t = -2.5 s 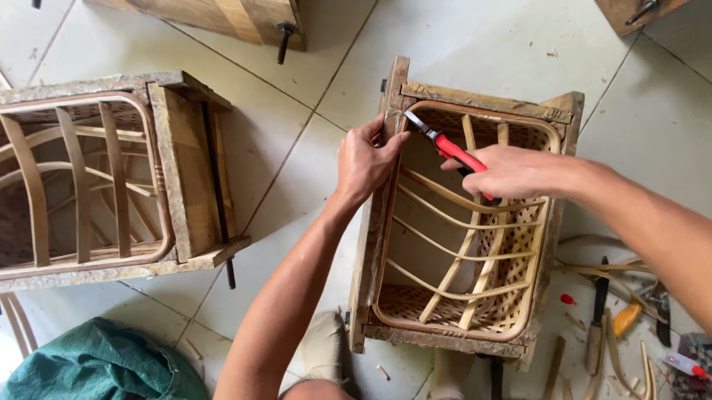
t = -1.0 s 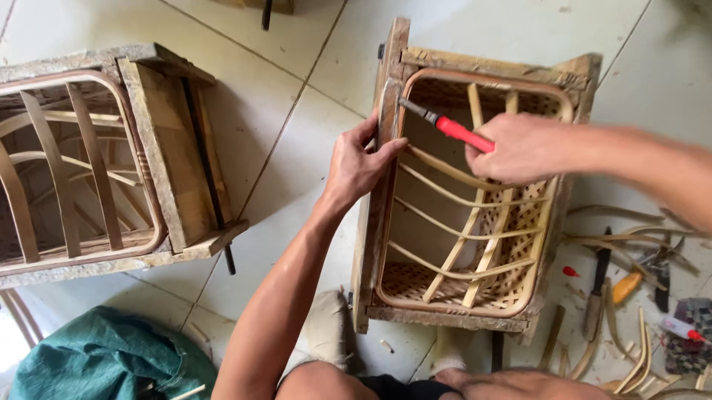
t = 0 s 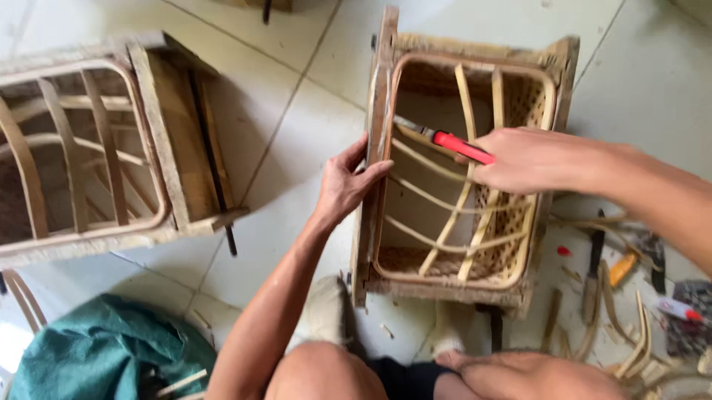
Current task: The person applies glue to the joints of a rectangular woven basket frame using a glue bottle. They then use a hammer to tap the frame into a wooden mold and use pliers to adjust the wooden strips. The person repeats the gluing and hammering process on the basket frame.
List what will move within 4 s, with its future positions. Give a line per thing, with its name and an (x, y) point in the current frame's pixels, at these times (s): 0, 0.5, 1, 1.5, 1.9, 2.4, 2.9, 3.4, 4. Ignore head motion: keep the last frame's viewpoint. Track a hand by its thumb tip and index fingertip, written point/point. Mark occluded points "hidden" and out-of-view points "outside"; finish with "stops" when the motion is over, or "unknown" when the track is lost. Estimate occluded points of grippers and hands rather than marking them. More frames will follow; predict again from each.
red-handled pliers: (447, 141) (437, 150) (438, 143) (468, 122) (456, 105) (438, 106) (432, 113) (438, 118) (461, 121)
wooden mold holding woven basket with thin pale strips: (462, 172) (463, 163) (466, 156) (456, 178) (461, 177) (460, 177) (461, 179) (456, 180) (448, 190)
left hand: (390, 159)/(374, 129) (389, 162)/(368, 131) (390, 163)/(366, 133) (408, 91)/(376, 39) (406, 83)/(376, 31) (406, 83)/(375, 33) (399, 85)/(373, 42) (406, 87)/(376, 41) (410, 66)/(415, 35)
right hand: (486, 173)/(481, 167) (469, 185)/(449, 166) (475, 177)/(478, 178) (481, 164)/(460, 147) (462, 134)/(447, 123) (433, 122)/(425, 126) (428, 140)/(418, 138) (441, 142)/(430, 144) (466, 150)/(448, 136)

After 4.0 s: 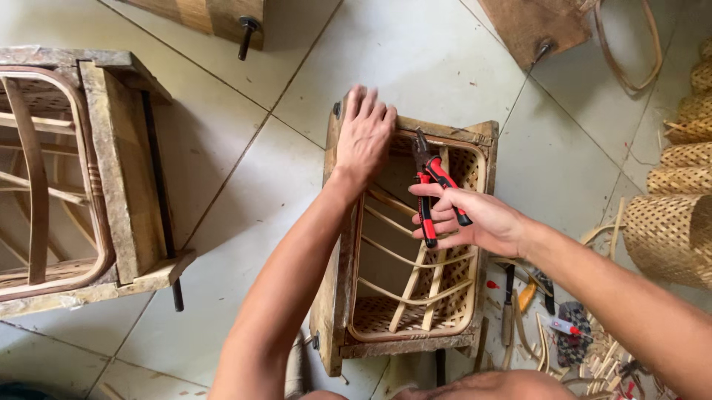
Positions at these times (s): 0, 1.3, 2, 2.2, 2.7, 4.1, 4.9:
red-handled pliers: (431, 181) (424, 181) (469, 186) (470, 182) (475, 176) (414, 173) (493, 329)
wooden mold holding woven basket with thin pale strips: (414, 237) (410, 235) (404, 228) (403, 230) (398, 217) (403, 214) (405, 211)
left hand: (379, 127)/(385, 103) (376, 138)/(396, 114) (368, 106)/(339, 72) (358, 124)/(341, 100) (350, 134)/(332, 117) (341, 156)/(330, 148) (333, 314)/(309, 266)
right hand: (440, 207)/(416, 191) (431, 197)/(408, 191) (476, 206)/(450, 187) (474, 201)/(449, 185) (481, 200)/(456, 191) (435, 214)/(410, 190) (476, 344)/(480, 343)

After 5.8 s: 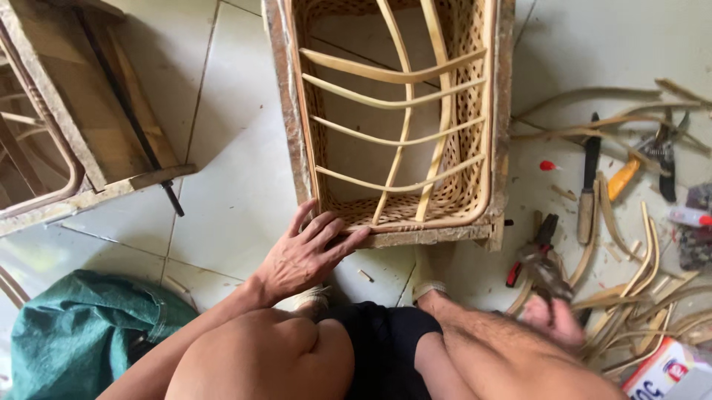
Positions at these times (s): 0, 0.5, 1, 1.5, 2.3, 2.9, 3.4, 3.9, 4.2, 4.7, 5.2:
claw hammer: (548, 284) (457, 255) (484, 250) (534, 168) outside outside outside outside (262, 97) (287, 217) (416, 260)
wooden mold holding woven basket with thin pale strips: (395, 111) (398, 98) (390, 95) (390, 84) (392, 85) (386, 88) (385, 82) (386, 83) (395, 82) (395, 82) (391, 97)
left hand: (334, 253)/(365, 227) (331, 245)/(367, 220) (331, 246)/(365, 218) (340, 240)/(354, 205) (310, 128)/(290, 96) (297, 118)/(284, 97) (294, 116)/(279, 96) (297, 138)/(282, 112) (290, 206)/(290, 177) (269, 205)/(286, 192) (334, 251)/(338, 216)
right hand: (490, 330)/(491, 315) (461, 260)/(457, 226) (495, 269)/(498, 240) (529, 189)/(530, 188) outside outside outside (283, 17)/outside (302, 124)/(286, 82) (331, 230)/(311, 195) (446, 275)/(432, 237)

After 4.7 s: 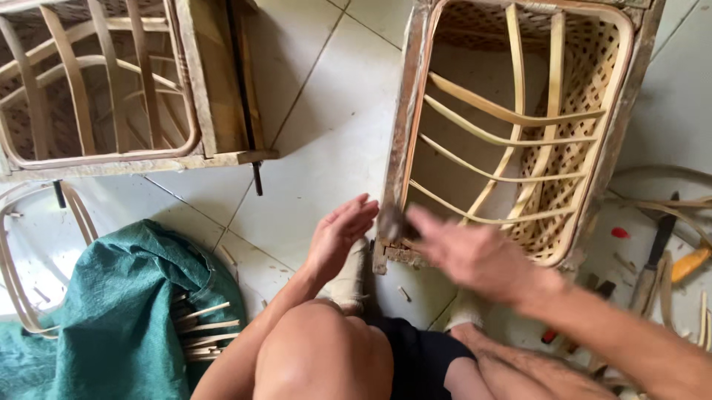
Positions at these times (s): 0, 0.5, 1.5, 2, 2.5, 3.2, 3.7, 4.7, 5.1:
claw hammer: (405, 230) (512, 299) (540, 297) (533, 308) (533, 308) (533, 308) (533, 308) (533, 308) (543, 304)
white glue bottle with red nozzle: (617, 232) (617, 232) (617, 232) (617, 232) outside outside outside (644, 213) (644, 213)
wooden mold holding woven basket with thin pale strips: (517, 131) (505, 137) (494, 112) (509, 127) (508, 122) (499, 114) (492, 118) (517, 113) (514, 110)
left hand: (353, 207)/(365, 197) (412, 266)/(430, 236) (387, 129)/(378, 94) (416, 118)/(403, 86) (444, 23)/outside (482, 33)/outside (514, 43)/outside (511, 36)/outside outside
right hand: (420, 247)/(410, 210) (518, 317)/(516, 278) (525, 305)/(539, 297) (593, 238)/(633, 228) (672, 165)/(700, 147) (600, 4)/outside (616, 17)/outside (593, 280)/(625, 273) (526, 307)/(536, 309)

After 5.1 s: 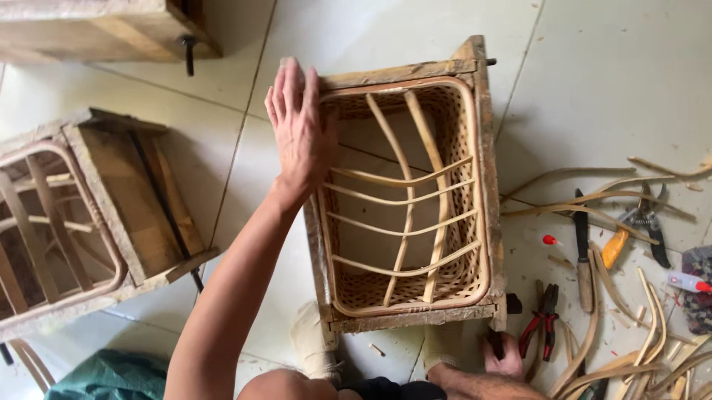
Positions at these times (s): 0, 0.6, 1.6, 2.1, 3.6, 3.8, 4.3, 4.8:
claw hammer: (498, 336) (476, 143) (506, 85) (459, 92) (398, 318) (559, 335) (495, 346) (491, 349)
white glue bottle with red nozzle: (545, 239) (545, 239) (545, 239) (545, 239) (545, 239) (545, 239) (545, 239) (562, 255)
left hand: (337, 109)/(315, 68) (324, 115)/(271, 68) (319, 116)/(271, 70) (326, 116)/(283, 76) (294, 271)/(285, 245) (356, 333)/(361, 302) (365, 342)/(382, 317) (328, 174)/(295, 140)
right hand: (490, 338)/(500, 337) (485, 181)/(478, 185) (502, 118)/(492, 104) (464, 114)/(460, 115) (428, 337)/(414, 305) (507, 360)/(515, 338) (491, 364)/(496, 355) (547, 241)/(560, 240)

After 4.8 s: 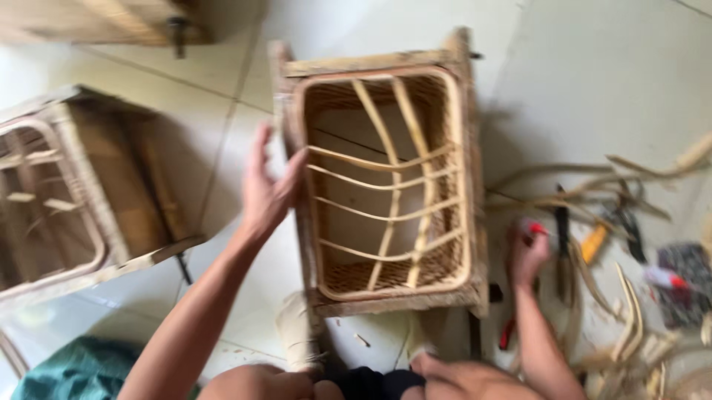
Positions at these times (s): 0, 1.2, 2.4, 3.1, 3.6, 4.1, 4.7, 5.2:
white glue bottle with red nozzle: (531, 230) (305, 65) (351, 61) (401, 54) (415, 52) (447, 60) (443, 140) (443, 149)
left hand: (302, 158)/(268, 125) (291, 125)/(250, 93) (292, 124)/(253, 91) (294, 125)/(256, 92) (293, 126)/(257, 93) (290, 125)/(257, 92) stops
right hand: (518, 220)/(530, 218) (357, 90)/(350, 58) (394, 81)/(393, 56) (432, 77)/(436, 51) (449, 74)/(449, 52) (469, 88)/(474, 58) (459, 150)/(458, 155) (464, 153)/(459, 162)

